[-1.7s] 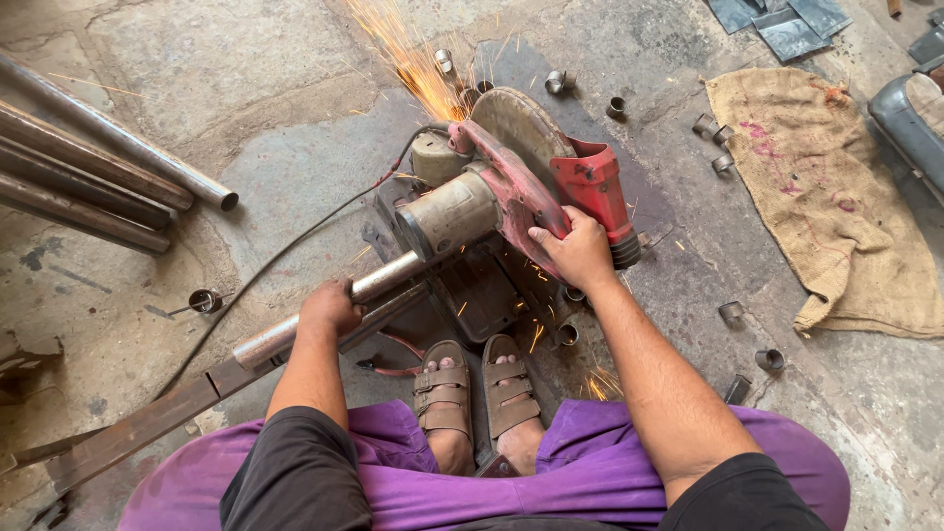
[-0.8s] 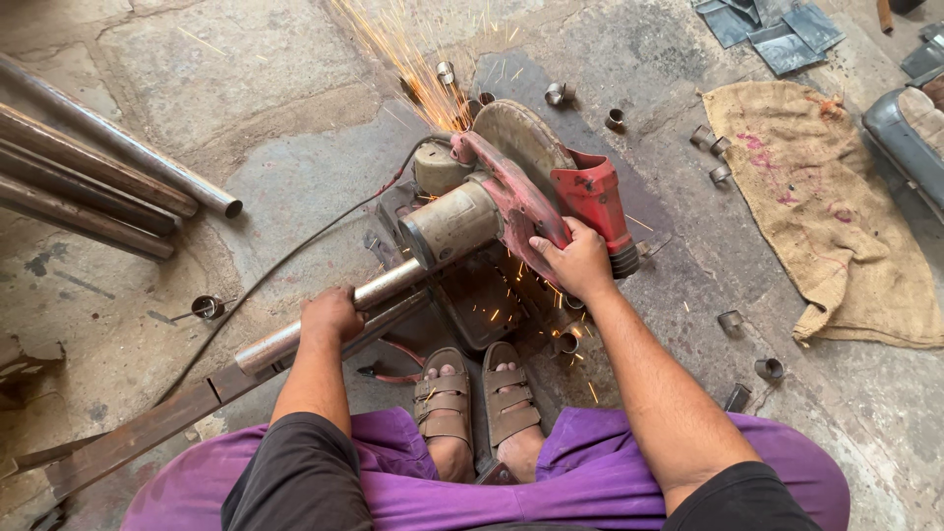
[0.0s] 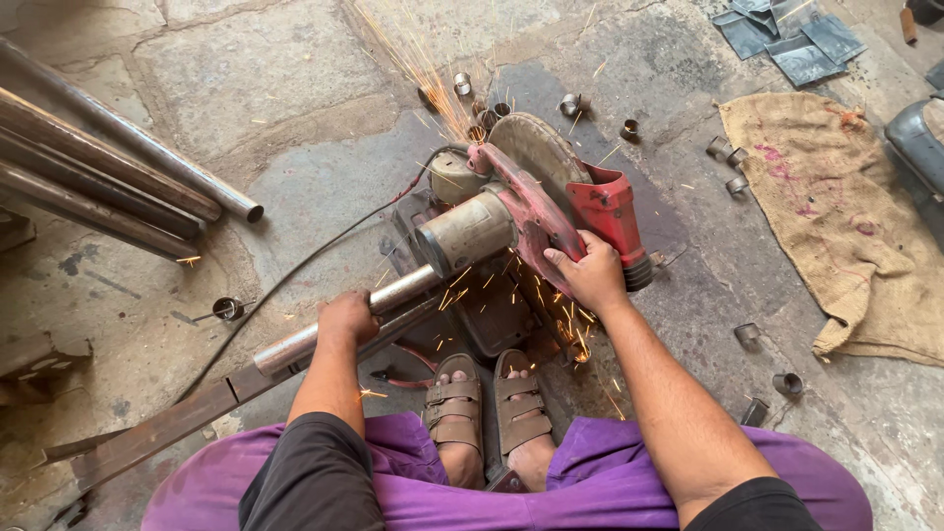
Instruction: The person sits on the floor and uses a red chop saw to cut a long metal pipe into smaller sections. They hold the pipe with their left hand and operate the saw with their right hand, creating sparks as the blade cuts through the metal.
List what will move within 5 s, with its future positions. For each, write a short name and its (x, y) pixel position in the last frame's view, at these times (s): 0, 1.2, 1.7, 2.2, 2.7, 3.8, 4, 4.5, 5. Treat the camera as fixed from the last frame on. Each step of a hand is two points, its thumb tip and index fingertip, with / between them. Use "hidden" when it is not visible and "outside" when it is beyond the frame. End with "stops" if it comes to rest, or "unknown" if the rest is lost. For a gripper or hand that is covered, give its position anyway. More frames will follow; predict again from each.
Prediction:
red chop saw: (525, 214) (527, 223) (526, 223) (528, 223) (528, 226) (517, 164) (516, 162) (512, 163) (515, 171)
left hand: (377, 323)/(366, 304) (378, 325)/(368, 302) (377, 323)/(367, 302) (375, 322)/(368, 301) (372, 320)/(369, 299) (377, 327)/(363, 285) (368, 319)/(365, 293) stops
right hand: (548, 253)/(562, 240) (549, 264)/(561, 251) (550, 266)/(561, 252) (549, 268)/(562, 252) (549, 270)/(564, 257) (525, 166)/(539, 166) (525, 164)/(538, 164) (523, 166)/(538, 165) (528, 181)/(545, 177)

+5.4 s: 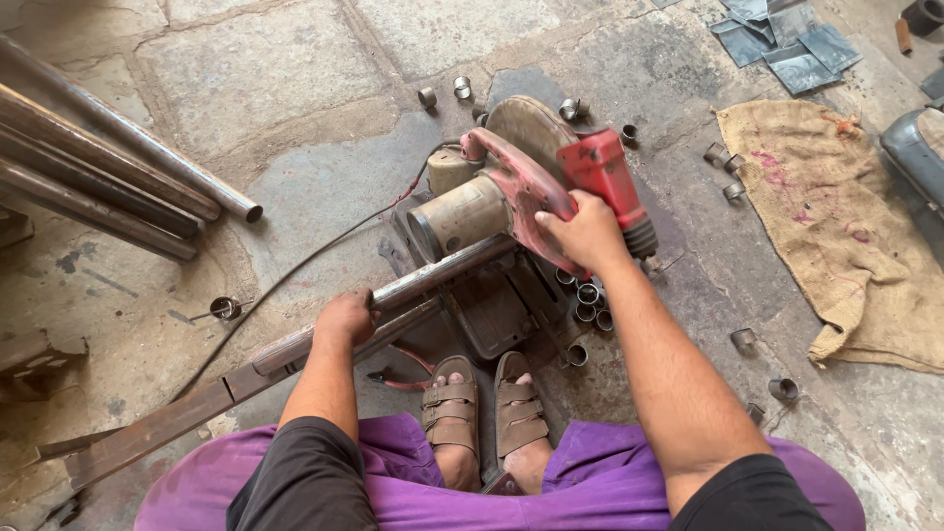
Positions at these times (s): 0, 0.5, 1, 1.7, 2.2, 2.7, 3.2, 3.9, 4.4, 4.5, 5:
red chop saw: (518, 195) (522, 210) (524, 214) (525, 215) stops
right hand: (537, 215)/(559, 207) (543, 247)/(559, 235) (546, 250)/(561, 240) (546, 250)/(560, 236) (545, 251)/(559, 239) (545, 251)/(559, 240) (546, 254)/(558, 240) (546, 259)/(559, 245) stops

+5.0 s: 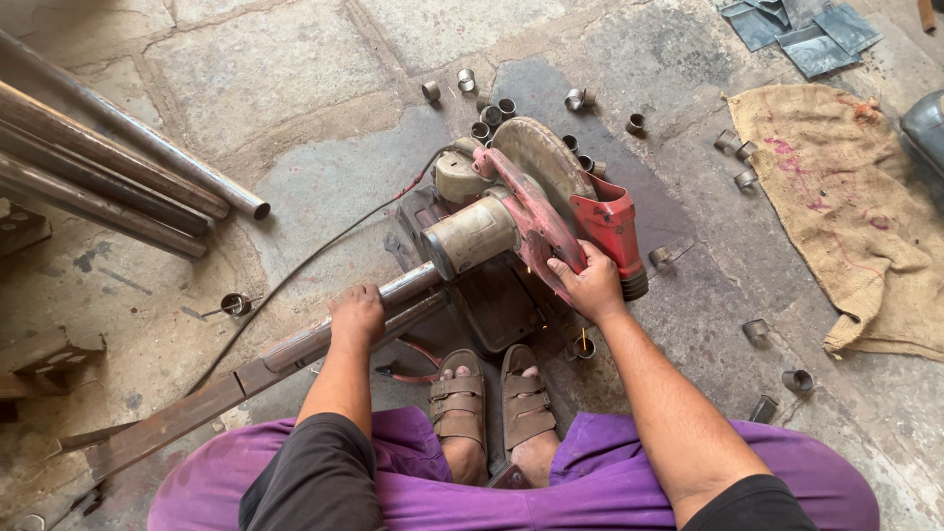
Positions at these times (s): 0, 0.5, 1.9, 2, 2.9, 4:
red chop saw: (531, 220) (530, 221) (523, 143) (519, 143) (516, 148) (527, 198)
left hand: (371, 311)/(371, 292) (376, 304)/(372, 293) (388, 323)/(377, 294) stops
right hand: (551, 261)/(563, 246) (551, 262)/(563, 247) (515, 119)/(534, 125) (513, 120)/(532, 126) (514, 128)/(530, 132) (547, 230)/(565, 219)

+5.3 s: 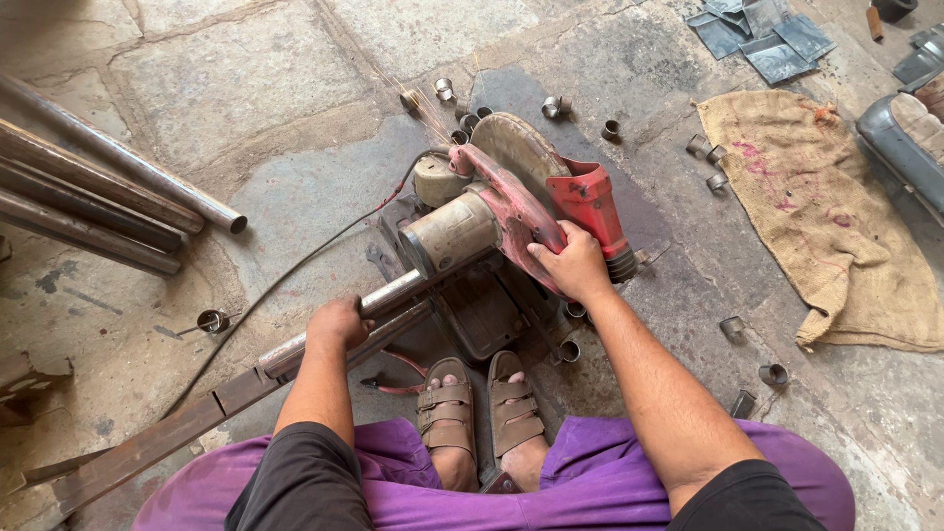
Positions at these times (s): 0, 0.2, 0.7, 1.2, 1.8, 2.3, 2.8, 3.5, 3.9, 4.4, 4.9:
right hand: (531, 247)/(547, 235) (530, 246)/(547, 235) (532, 246)/(547, 233) (531, 247)/(546, 234) (532, 249)/(546, 234) (533, 251)/(545, 236) (533, 254)/(546, 239) (534, 258)/(546, 242) (533, 260)/(546, 245) stops

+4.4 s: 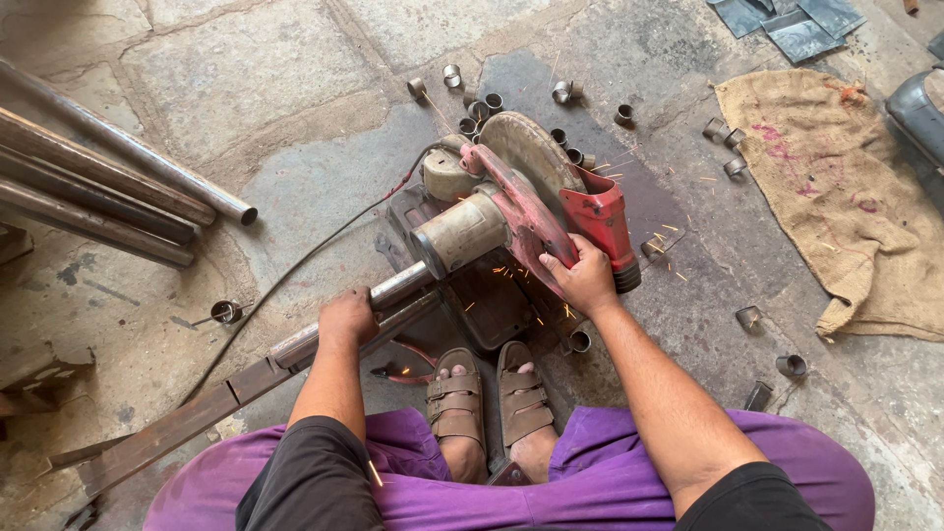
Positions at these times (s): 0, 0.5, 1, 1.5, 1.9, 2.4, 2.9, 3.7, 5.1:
red chop saw: (521, 217) (520, 219) (522, 221) (517, 200) (505, 168) (508, 166) (506, 166) (508, 179) (514, 202)
right hand: (543, 257)/(555, 241) (544, 260)/(557, 242) (544, 261)/(558, 245) (538, 233)/(554, 218) (518, 172)/(533, 167) (517, 172)/(533, 169) (515, 171)/(533, 169) (524, 195)/(541, 184) (537, 240)/(554, 227)

